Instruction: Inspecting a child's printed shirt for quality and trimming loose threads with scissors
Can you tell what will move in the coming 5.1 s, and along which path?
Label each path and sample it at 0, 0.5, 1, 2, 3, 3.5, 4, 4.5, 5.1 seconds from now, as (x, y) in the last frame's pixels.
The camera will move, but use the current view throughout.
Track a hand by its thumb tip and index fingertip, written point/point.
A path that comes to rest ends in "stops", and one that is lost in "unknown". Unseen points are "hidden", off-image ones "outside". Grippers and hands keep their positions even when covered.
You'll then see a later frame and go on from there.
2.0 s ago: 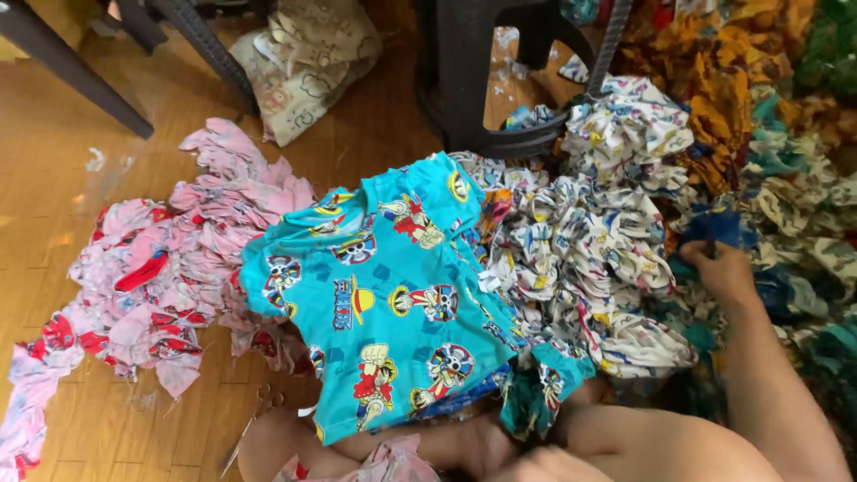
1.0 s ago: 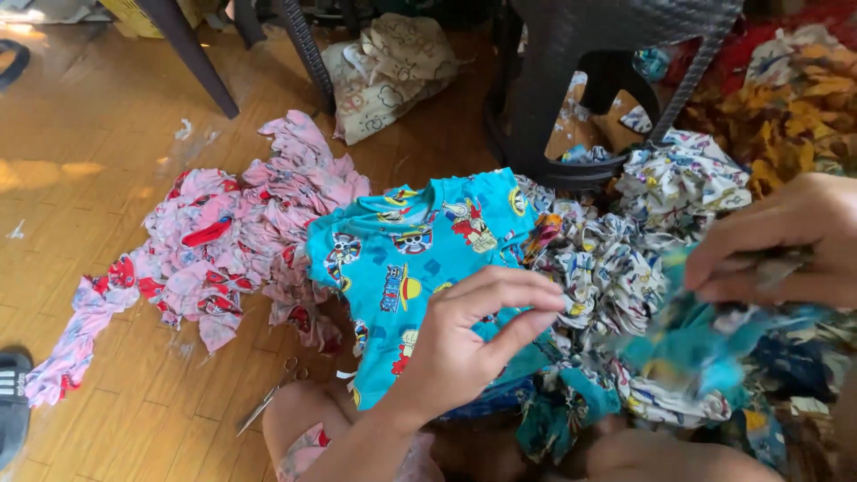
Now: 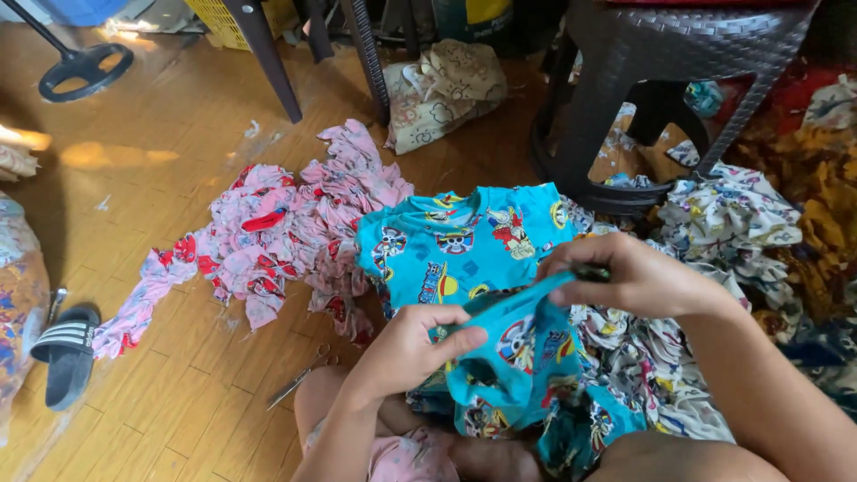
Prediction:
turquoise cartoon-print child's shirt: (512, 355) (507, 346) (470, 380) (443, 337) (509, 338) (499, 385) (494, 370) (497, 354) (462, 337)
small thread snips: (587, 272) (568, 281) (526, 292) (511, 298) (627, 252) (549, 320) (544, 305) (553, 275) (525, 294)
left hand: (488, 331)/(468, 347) (465, 315)/(469, 306) (443, 368)/(461, 315) (477, 319)/(436, 274) (479, 409)/(447, 386) (488, 328)/(453, 358) (519, 347)/(491, 325) (456, 336)/(483, 341) (474, 309)/(450, 275)
right hand: (552, 303)/(532, 290) (527, 309)/(529, 301) (501, 309)/(529, 314) (511, 320)/(506, 287) (597, 237)/(581, 244) (532, 343)/(508, 321) (521, 325)/(507, 310) (516, 296)/(520, 304) (524, 317)/(516, 280)

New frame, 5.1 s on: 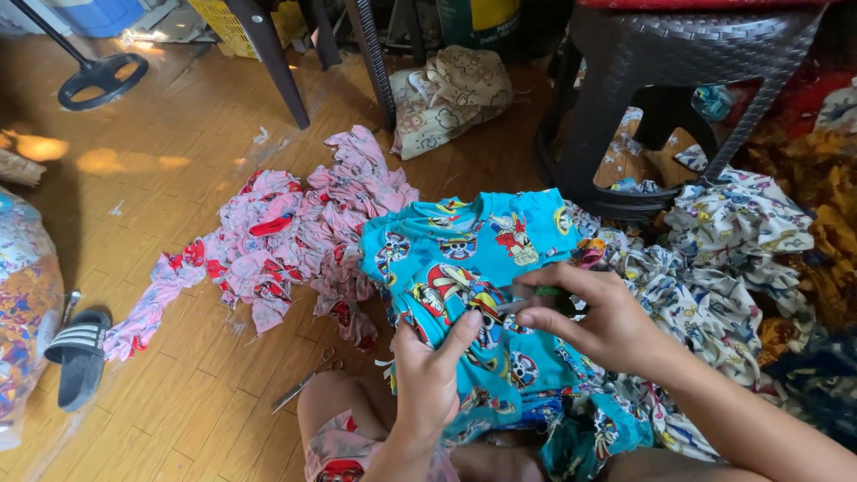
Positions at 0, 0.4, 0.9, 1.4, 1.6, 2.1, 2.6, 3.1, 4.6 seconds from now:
turquoise cartoon-print child's shirt: (462, 341) (467, 348) (537, 332) (479, 312) (469, 311) (469, 311) (427, 234) (360, 201) (471, 285)
small thread snips: (525, 299) (544, 291) (813, 154) (579, 298) (541, 343) (535, 291) (480, 317) (440, 282) (590, 304)
left hand: (474, 313)/(450, 279) (483, 324)/(459, 285) (413, 379)/(404, 373) (461, 389)/(442, 366) (442, 387)/(438, 385) (470, 354)/(457, 322) (424, 143)/(415, 132) (315, 13)/(278, 29) (352, 319)/(362, 313)
right hand: (524, 322)/(516, 284) (536, 300)/(522, 284) (730, 170)/(739, 191) (557, 311)/(554, 308) (537, 377)/(524, 349) (515, 306)/(509, 300) (469, 328)/(451, 294) (429, 309)/(398, 246) (578, 319)/(559, 317)

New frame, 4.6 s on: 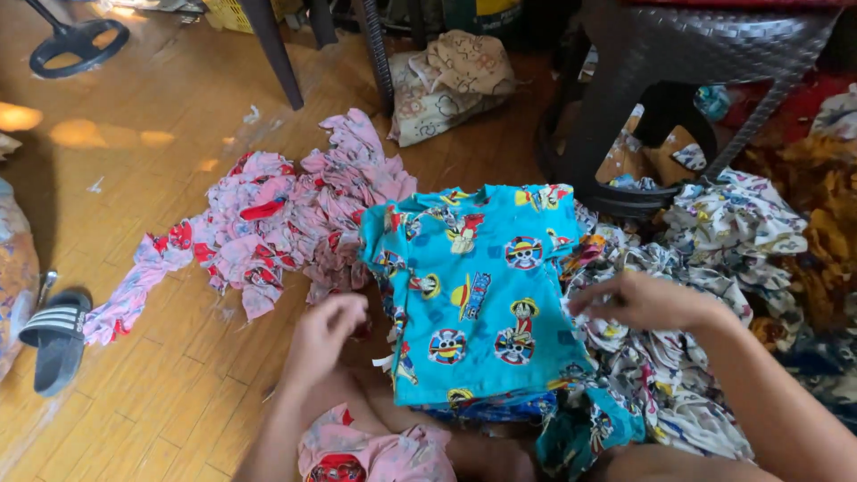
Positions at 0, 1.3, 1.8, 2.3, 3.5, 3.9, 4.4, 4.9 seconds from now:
turquoise cartoon-print child's shirt: (589, 428) (589, 428) (589, 428) (732, 293) (528, 383) (532, 377) (554, 372) (554, 375)
small thread snips: (599, 300) (672, 278) (645, 386) (850, 260) (584, 324) (602, 319) (597, 330) (589, 330)
left hand: (358, 310)/(368, 304) (417, 241)/(408, 218) (395, 296)/(398, 283) (530, 381)/(542, 385) (530, 343)/(532, 344) (532, 354)/(524, 359) (526, 361)/(482, 378) (532, 344)/(514, 340)
right hand: (587, 314)/(566, 312) (651, 286)/(659, 295) (635, 409)/(631, 389) (785, 274)/(768, 258) (559, 347)/(536, 305) (574, 350)/(547, 296) (574, 382)/(529, 319) (555, 358)/(557, 344)

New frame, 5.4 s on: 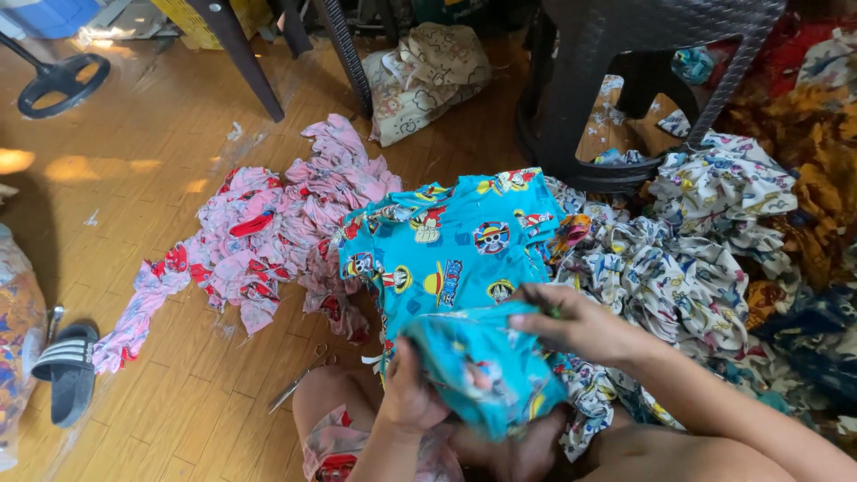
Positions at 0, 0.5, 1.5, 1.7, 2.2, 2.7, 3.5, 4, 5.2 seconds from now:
turquoise cartoon-print child's shirt: (482, 368) (455, 349) (511, 360) (498, 403) (461, 371) (481, 365) (433, 330) (438, 336) (484, 351)
small thread snips: (542, 304) (544, 311) (662, 244) (640, 272) (540, 307) (546, 302) (526, 302) (516, 304) (581, 282)
left hand: (413, 349)/(471, 360) (472, 324)/(429, 271) (418, 446)/(413, 443) (396, 429)/(380, 436) (440, 363)/(431, 357) (438, 337)/(441, 317) (447, 312)/(405, 272) (470, 322)/(434, 285) (483, 394)/(469, 372)
right hand: (516, 322)/(508, 311) (529, 329)/(521, 293) (637, 245)/(635, 246) (619, 289)/(615, 269) (510, 348)/(499, 327) (518, 330)/(507, 315) (513, 326)/(498, 284) (506, 328)/(498, 290) (558, 289)/(548, 285)

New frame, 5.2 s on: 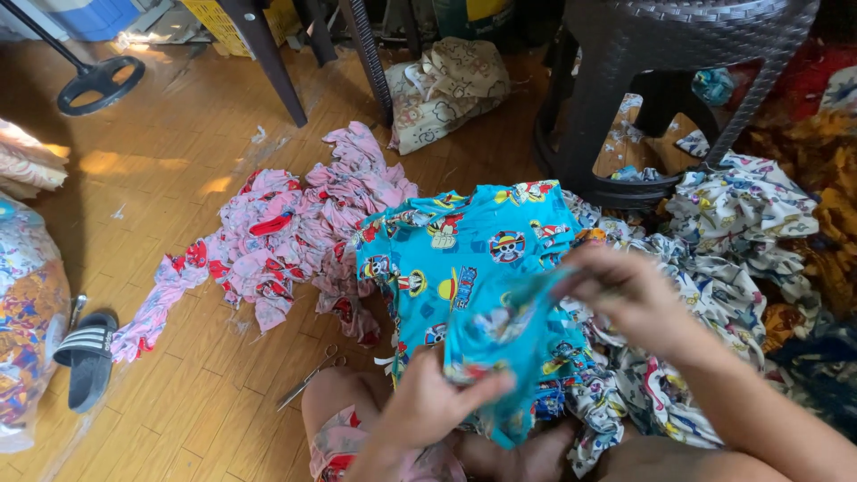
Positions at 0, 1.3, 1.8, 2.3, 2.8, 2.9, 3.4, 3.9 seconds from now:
turquoise cartoon-print child's shirt: (502, 348) (465, 316) (415, 223) (453, 196) (485, 100) (452, 153) (467, 294) (474, 292)
small thread snips: (603, 285) (531, 267) (510, 266) hidden hidden hidden (583, 253) hidden
left hand: (501, 389)/(486, 369) (511, 324)/(476, 293) (370, 115)/(365, 111) (207, 163)/(197, 144) (260, 157)/(254, 162) (282, 232)/(274, 191) (353, 287)/(358, 279) (366, 214)/(361, 212)
right hand: (579, 291)/(569, 286) (515, 278)/(517, 273) (493, 278)/(508, 274) (639, 106)/(651, 68) (718, 5)/(713, 19) (694, 125)/(683, 116) (565, 269)/(552, 261) (528, 181)/(533, 178)

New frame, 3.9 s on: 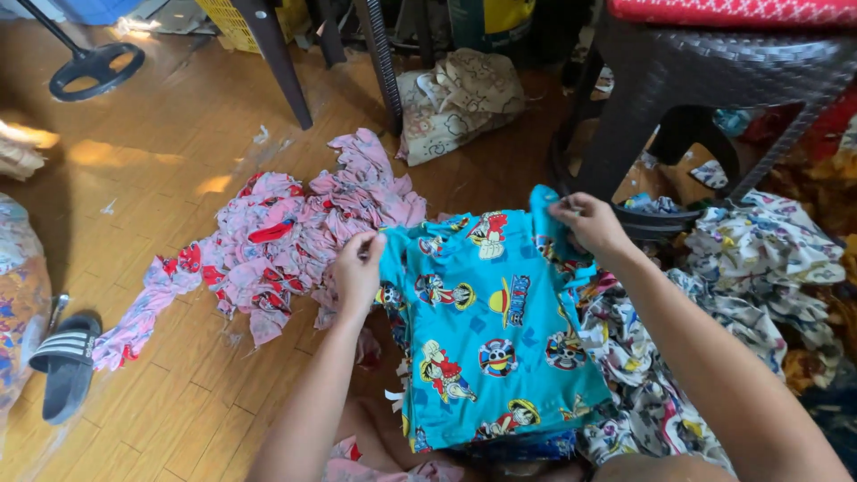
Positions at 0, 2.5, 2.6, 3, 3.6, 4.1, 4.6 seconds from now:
turquoise cartoon-print child's shirt: (493, 328) (518, 319) stops
turquoise cartoon-print child's shirt: hidden hidden (729, 434) (549, 427) (559, 420) (570, 441) (495, 402)
small thread snips: hidden hidden hidden (618, 365) (634, 344) (634, 353) (604, 341)
left hand: (383, 239)/(376, 235) (529, 327)/(535, 310) (522, 334)/(514, 302) (557, 404)/(545, 364) (558, 417)/(539, 377) (525, 478)/(542, 462) (535, 382)/(490, 322)

